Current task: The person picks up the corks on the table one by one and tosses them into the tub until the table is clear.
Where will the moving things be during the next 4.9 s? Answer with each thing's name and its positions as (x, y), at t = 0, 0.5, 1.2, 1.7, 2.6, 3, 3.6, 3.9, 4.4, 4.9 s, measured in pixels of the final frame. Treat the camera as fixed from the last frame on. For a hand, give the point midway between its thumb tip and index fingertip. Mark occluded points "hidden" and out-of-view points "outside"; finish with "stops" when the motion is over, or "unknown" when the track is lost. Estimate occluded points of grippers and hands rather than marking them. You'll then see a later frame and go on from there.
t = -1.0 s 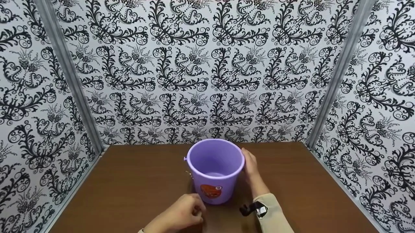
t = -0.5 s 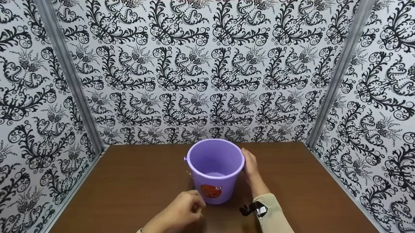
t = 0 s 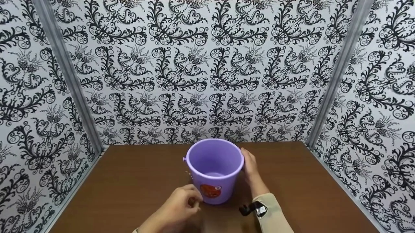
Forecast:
small tan cork: (196, 204) (194, 197) (191, 180) (191, 170) (198, 155) (200, 151) (210, 145) (214, 142) (215, 146) (219, 174)
left hand: (200, 207) (198, 199) (196, 182) (197, 172) (204, 158) (206, 153) (216, 147) (219, 146) (220, 149) (222, 151)

